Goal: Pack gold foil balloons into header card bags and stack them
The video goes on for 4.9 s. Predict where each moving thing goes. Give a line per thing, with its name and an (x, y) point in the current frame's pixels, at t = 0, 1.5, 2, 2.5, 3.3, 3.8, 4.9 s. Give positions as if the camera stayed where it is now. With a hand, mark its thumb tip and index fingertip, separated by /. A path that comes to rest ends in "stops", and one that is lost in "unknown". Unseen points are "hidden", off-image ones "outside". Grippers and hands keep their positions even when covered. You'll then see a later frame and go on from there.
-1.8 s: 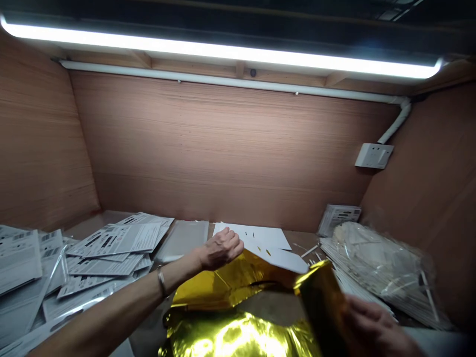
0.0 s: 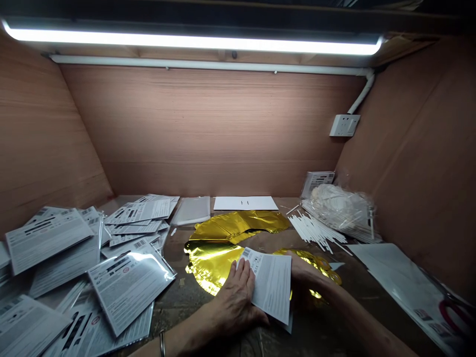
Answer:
white printed header card: (268, 283) (258, 257) hidden hidden (275, 244) (268, 305) (241, 251)
clear plastic bag: (192, 210) (192, 210) (196, 209) (226, 207) (226, 230) (236, 255) (235, 226)
left hand: (270, 323)/(255, 272) (205, 214)/(204, 216) (195, 209)/(191, 207) (227, 215)/(223, 200) (238, 248)/(237, 255) (233, 247)/(235, 255) (235, 241)/(234, 235)
right hand: (278, 269)/(287, 274) (269, 255)/(259, 263) unknown

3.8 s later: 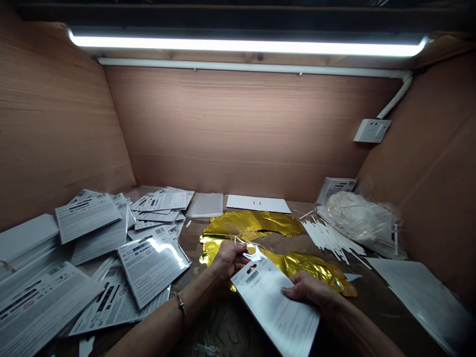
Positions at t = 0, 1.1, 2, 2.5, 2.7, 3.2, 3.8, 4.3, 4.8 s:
white printed header card: (277, 305) (251, 249) (251, 242) (250, 244) (248, 240) (248, 240) (248, 240) (249, 239) (246, 237)
clear plastic bag: (248, 252) (247, 224) (250, 239) (250, 244) (248, 240) (248, 240) (248, 240) (249, 239) (246, 237)
white straw: hidden hidden hidden hidden hidden (338, 245) (360, 250) (303, 267) (292, 253)
left hand: (246, 243)/(248, 251) (249, 238)/(248, 232) (250, 239)/(249, 234) (256, 245)/(255, 241) unknown
right hand: (283, 292)/(285, 298) (270, 249)/(267, 259) (253, 258)/(254, 273) unknown

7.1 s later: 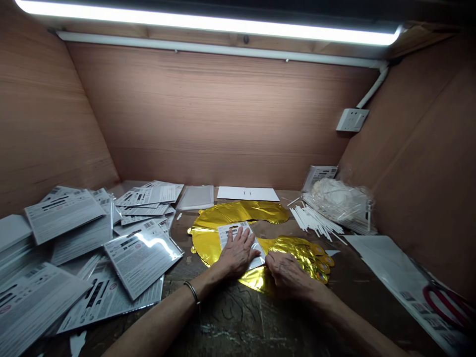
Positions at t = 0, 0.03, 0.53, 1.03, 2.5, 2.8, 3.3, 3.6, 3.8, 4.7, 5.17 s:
white printed header card: (242, 245) (242, 245) (242, 246) (242, 247) (218, 227) (149, 185) (163, 183) (163, 183) (163, 183) (160, 193) (158, 191)
clear plastic bag: (242, 245) (242, 245) (242, 246) (242, 247) (218, 227) (149, 185) (163, 183) (163, 183) (163, 183) (160, 193) (158, 191)
right hand: (272, 271)/(268, 272) (272, 271)/(268, 271) (278, 328)/(277, 339) (325, 254)/(311, 240) unknown

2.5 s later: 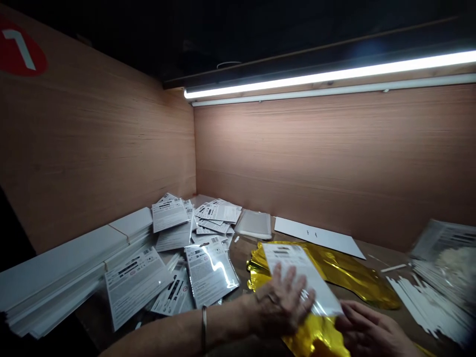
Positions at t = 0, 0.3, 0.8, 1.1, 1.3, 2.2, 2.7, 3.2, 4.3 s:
white printed header card: (300, 278) (230, 208) (240, 209) (240, 209) (240, 209) (233, 216) (231, 213) (213, 205) (213, 206)
clear plastic bag: (300, 278) (230, 208) (240, 209) (240, 209) (240, 209) (233, 216) (231, 213) (213, 205) (213, 206)
gold foil balloon: hidden (304, 307) (304, 307) (304, 307) (307, 306) hidden hidden hidden (342, 317)
left hand: (298, 308)/(311, 288) (231, 218)/(237, 213) (290, 255)/(287, 238) (310, 287)/(308, 265) (312, 286)/(309, 265) (245, 243)/(254, 234) (240, 241)/(248, 238) (210, 213)/(214, 213) (319, 304)/(321, 297)

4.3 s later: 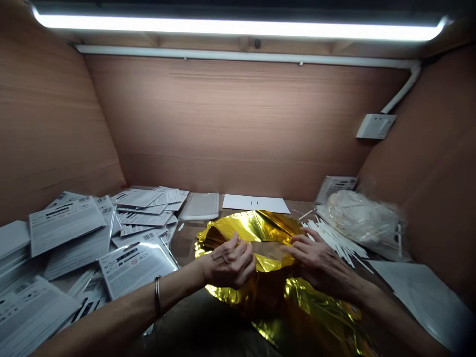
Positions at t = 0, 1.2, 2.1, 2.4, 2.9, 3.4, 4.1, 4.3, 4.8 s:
gold foil balloon: (264, 273) (266, 289) (256, 282) (261, 280) (256, 295) (258, 302) (259, 317) (262, 315) (281, 297)
left hand: (250, 268)/(253, 260) (239, 216)/(235, 214) (231, 240)/(224, 241) (232, 240)/(225, 237) (225, 253)/(212, 244) (212, 237)/(209, 235) (205, 256)/(202, 248) (209, 245)/(206, 236) (266, 173)/(262, 160)
right hand: (296, 260)/(286, 255) (304, 330)/(297, 296) (301, 315)/(295, 290) (305, 308)/(299, 289) (283, 281)/(278, 257) (326, 298)/(319, 283) (328, 342)/(317, 317) (333, 312)/(327, 295) (298, 310)/(282, 289)

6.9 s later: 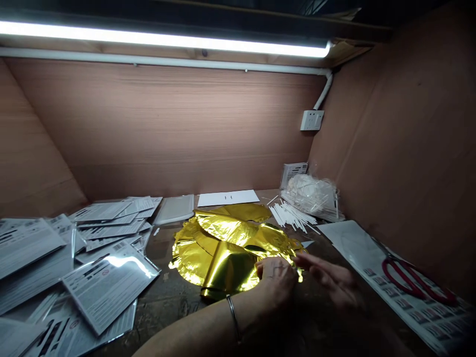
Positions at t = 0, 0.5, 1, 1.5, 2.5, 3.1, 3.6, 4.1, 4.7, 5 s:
gold foil balloon: (238, 270) (242, 269) (239, 273) (234, 270) (228, 269) (226, 248) (234, 269) (232, 267) (222, 269) (227, 268)
left hand: (289, 283)/(289, 283) (266, 287)/(267, 266) (236, 306)/(244, 259) (226, 251)/(219, 244) (211, 273)/(212, 266) (220, 246)/(221, 244) (220, 291)/(228, 297) unknown
right hand: (310, 269)/(293, 260) (270, 269)/(257, 272) (252, 287)/(242, 259) (254, 285)/(244, 259) (241, 245)/(246, 249) (243, 244)/(232, 242) (250, 283)/(243, 291) (250, 260)/(248, 257) (237, 278)/(224, 266) (238, 273)/(225, 267)

